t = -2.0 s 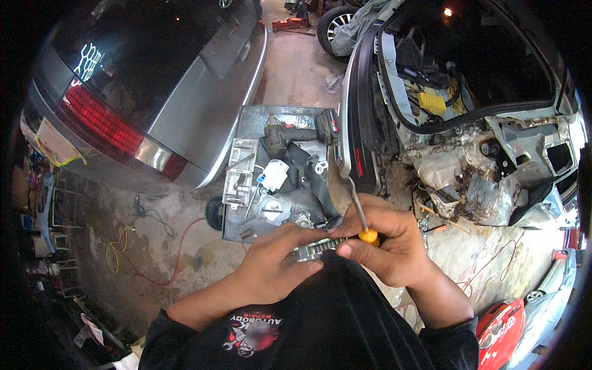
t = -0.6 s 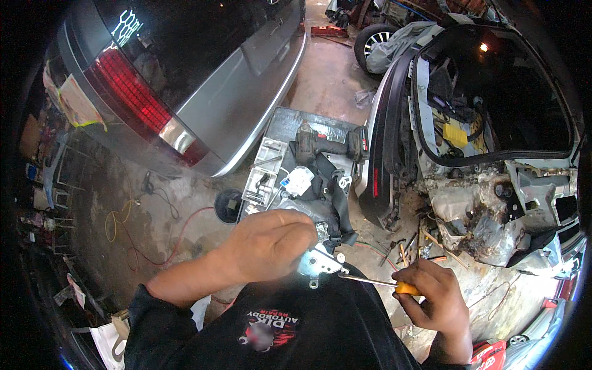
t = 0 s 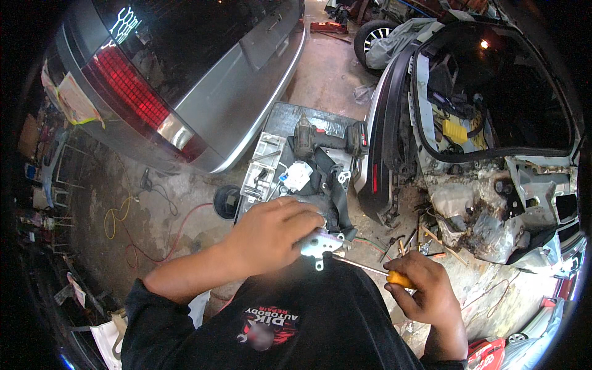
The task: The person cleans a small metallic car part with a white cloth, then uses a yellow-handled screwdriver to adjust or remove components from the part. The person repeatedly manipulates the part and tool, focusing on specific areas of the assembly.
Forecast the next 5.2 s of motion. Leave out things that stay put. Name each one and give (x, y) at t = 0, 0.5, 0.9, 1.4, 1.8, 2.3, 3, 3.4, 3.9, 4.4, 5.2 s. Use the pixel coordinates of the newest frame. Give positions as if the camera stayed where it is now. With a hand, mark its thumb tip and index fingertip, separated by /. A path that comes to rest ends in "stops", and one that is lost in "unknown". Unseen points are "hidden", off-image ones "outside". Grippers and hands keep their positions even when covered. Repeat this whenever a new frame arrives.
yellow-handled screwdriver: (388, 276) (385, 265) (376, 271) (362, 280) (359, 260) (370, 252) (360, 265) (346, 270) (335, 266) (323, 246) (386, 221)
small metal gear housing: (319, 244) (316, 232) (321, 228) (318, 217) (299, 214) (297, 206) (303, 205) (304, 206) (310, 212) (309, 202) (307, 193)
metal cylinder with toothed rack: (312, 244) (304, 239) (306, 234) (290, 255) (280, 251) (281, 248) (292, 243) (293, 241) (296, 236) (290, 235) (282, 235)
left hand: (305, 240)/(317, 220) (316, 254)/(319, 229) (316, 248)/(316, 214) (312, 216)/(321, 213) (285, 205)/(314, 200) (281, 193)/(316, 191) (291, 203)/(318, 191) (299, 217)/(318, 194) (309, 228)/(317, 195) (315, 221)/(313, 199) (302, 198)/(317, 191)
right hand: (392, 286)/(391, 268) (391, 281)/(391, 259) (380, 287)/(381, 266) (364, 294)/(366, 273) (373, 288)/(375, 257) (385, 281)/(387, 250) (364, 284)/(362, 262) (344, 291)/(332, 272) (324, 283)/(324, 272) (322, 256)/(327, 245) (371, 239)/(374, 228)

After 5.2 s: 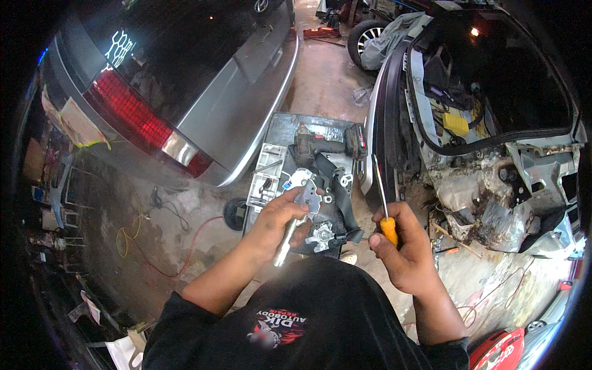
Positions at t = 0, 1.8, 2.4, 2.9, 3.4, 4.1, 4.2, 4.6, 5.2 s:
yellow-handled screwdriver: (387, 219) (299, 220) (299, 216) (290, 225) (283, 241) (279, 220) (279, 216) (293, 206) (294, 228)
small metal gear housing: (308, 199) (274, 193) (266, 180) (262, 176) (271, 187) (265, 176) (265, 175) (262, 167) (278, 173)
metal cylinder with toothed rack: (287, 240) (286, 225) (294, 205) (290, 199) (299, 204) (284, 193) (281, 190) (280, 185) hidden
left hand: (303, 204)/(318, 196) (260, 161)/(288, 183) (260, 151)/(271, 166) (256, 148)/(263, 161) (267, 167)/(274, 176) (260, 158)/(267, 168) (265, 155)/(270, 165) (261, 152)/(266, 155) (295, 173)/(293, 181)
right hand: (373, 238)/(375, 228) (328, 254)/(325, 233) (315, 260)/(306, 216) (291, 241)/(288, 217) (268, 248)/(264, 245) (276, 226)/(278, 225) (280, 222)/(282, 219) (292, 211)/(303, 209) (281, 227)/(291, 235)

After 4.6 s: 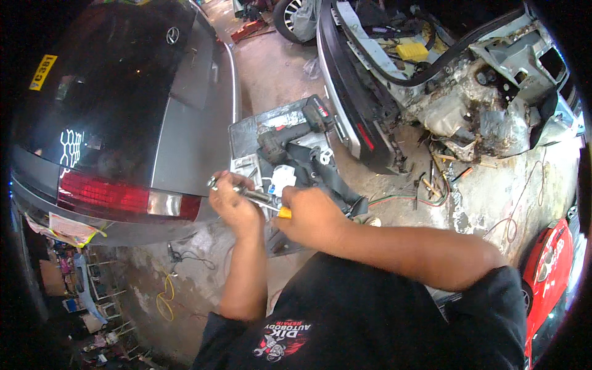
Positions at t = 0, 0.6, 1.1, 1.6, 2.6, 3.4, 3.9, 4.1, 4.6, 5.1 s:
yellow-handled screwdriver: (279, 211) (291, 231) (295, 234) (324, 218) (328, 202) (335, 221) (325, 209) (306, 217) (302, 213) (288, 216)
small metal gear housing: (233, 188) (241, 190) (267, 179) (276, 178) (288, 182) (261, 171) (261, 171) (251, 167) (243, 159) (219, 164)
metal cylinder with toothed rack: (258, 196) hidden hidden hidden hidden (303, 186) (298, 186) (301, 184) (289, 177) (278, 181)
left hand: (224, 175)/(231, 174) (256, 182)/(261, 189) (286, 174)/(278, 180) (295, 173)/(286, 186) (303, 176)/(294, 187) (231, 144)/(261, 156) (236, 139)/(267, 161) (227, 134)/(258, 160) (217, 125)/(246, 149) (192, 127)/(226, 157)
right hand: (280, 216)/(291, 208) (276, 237)/(292, 239) (279, 244)/(289, 251) (320, 238)/(332, 233) (351, 224)/(356, 221) (340, 238)/(332, 211) (336, 223)/(324, 201) (315, 230)/(310, 214) (297, 224)/(297, 222) (282, 227)/(284, 216)

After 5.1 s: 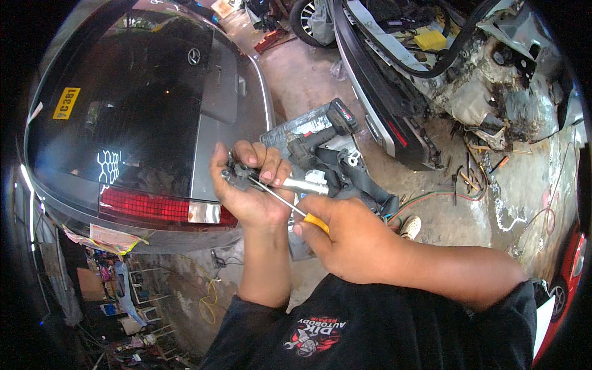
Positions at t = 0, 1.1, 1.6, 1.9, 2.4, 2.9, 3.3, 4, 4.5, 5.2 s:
yellow-handled screwdriver: (307, 217) (316, 211) (308, 195) (322, 207) (312, 175) (341, 180) (344, 181) (333, 220) (333, 216) (357, 210)
small metal gear housing: (241, 174) (246, 165) (261, 160) (269, 167) (299, 197) (281, 225) (284, 225) (277, 218) (281, 221) (301, 232)
metal cylinder with toothed rack: (296, 185) (295, 186) (306, 169) (305, 183) (317, 223) (302, 249) (307, 248) (309, 230) (309, 225) (346, 218)
left hand: (214, 144)/(247, 167) (227, 134)/(251, 160) (229, 136)/(262, 152) (243, 138)/(267, 155) (285, 169)/(304, 170) (272, 203)/(300, 203) (271, 203)/(301, 200) (257, 202)/(282, 189) (270, 206)/(283, 202) (294, 223)/(302, 225)
right hand: (301, 228)/(304, 217) (313, 225)/(324, 211) (300, 222)/(311, 226) (316, 221)/(324, 210) (303, 195)/(312, 185) (347, 192)/(350, 181) (345, 191)/(349, 182) (323, 247)/(328, 230) (327, 240)/(332, 224) (354, 231)/(358, 218)

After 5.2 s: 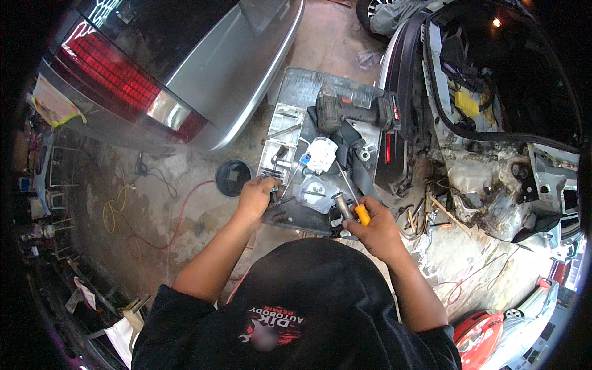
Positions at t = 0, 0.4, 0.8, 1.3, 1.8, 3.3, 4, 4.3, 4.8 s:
yellow-handled screwdriver: (359, 206) (356, 207) (352, 207) (331, 220) (324, 225) (323, 245) (307, 250) (346, 231) (347, 227)
small metal gear housing: (275, 191) (270, 198) (264, 199) (270, 200) (260, 202) (277, 218) (273, 220) (272, 214) (281, 215)
metal cylinder with toothed rack: (343, 207) (340, 209) (336, 209) (313, 221) (306, 222) (307, 240) (295, 237) (328, 226) (330, 222)
left hand: (274, 179)/(279, 184) (272, 178)/(283, 182) (266, 179)/(279, 184) (267, 175)/(280, 177) (251, 184)/(263, 189) (274, 194)/(316, 174) (269, 200)/(308, 187) (262, 194)/(300, 182) (275, 203)/(309, 178)
right hand: (346, 224)/(355, 213) (343, 224)/(352, 213) (339, 225)/(348, 210) (319, 238)/(329, 221) (312, 240)/(322, 221) (318, 259)/(307, 219) (309, 261)/(295, 223) (337, 249)/(326, 213) (343, 239)/(335, 204)

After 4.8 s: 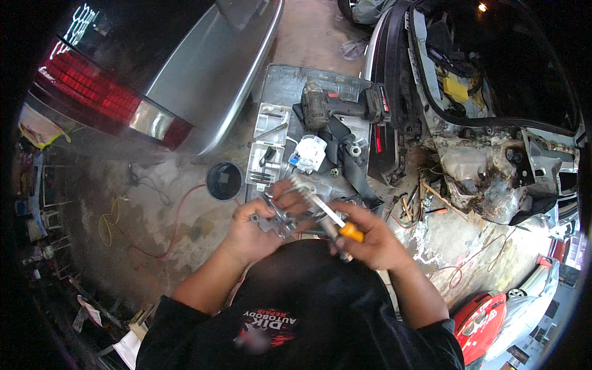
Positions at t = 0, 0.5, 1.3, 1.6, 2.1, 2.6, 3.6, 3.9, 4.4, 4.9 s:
yellow-handled screwdriver: (343, 228) (341, 160) (343, 171) (332, 171) (349, 162) (369, 209) (403, 208) stops
small metal gear housing: (275, 221) (278, 195) (259, 210) (259, 216) (270, 215) (340, 221) (332, 218) stops
metal cylinder with toothed rack: (326, 224) (328, 141) (334, 146) (333, 145) (339, 167) stops
left hand: (267, 210)/(300, 180) (290, 183)/(292, 169) (256, 194)/(267, 181) (252, 199)/(265, 185) (282, 214)/(279, 190) (347, 230)/(343, 207) (336, 222)/(336, 205) (335, 222)/(334, 210) (336, 222)/(329, 210) (338, 226)/(340, 202)
right hand: (340, 240)/(329, 205) (345, 171)/(339, 146) (342, 181)/(339, 162) (337, 181)/(337, 170) (341, 182)/(342, 173) (357, 220)/(353, 216) (392, 216)/(388, 211) stops

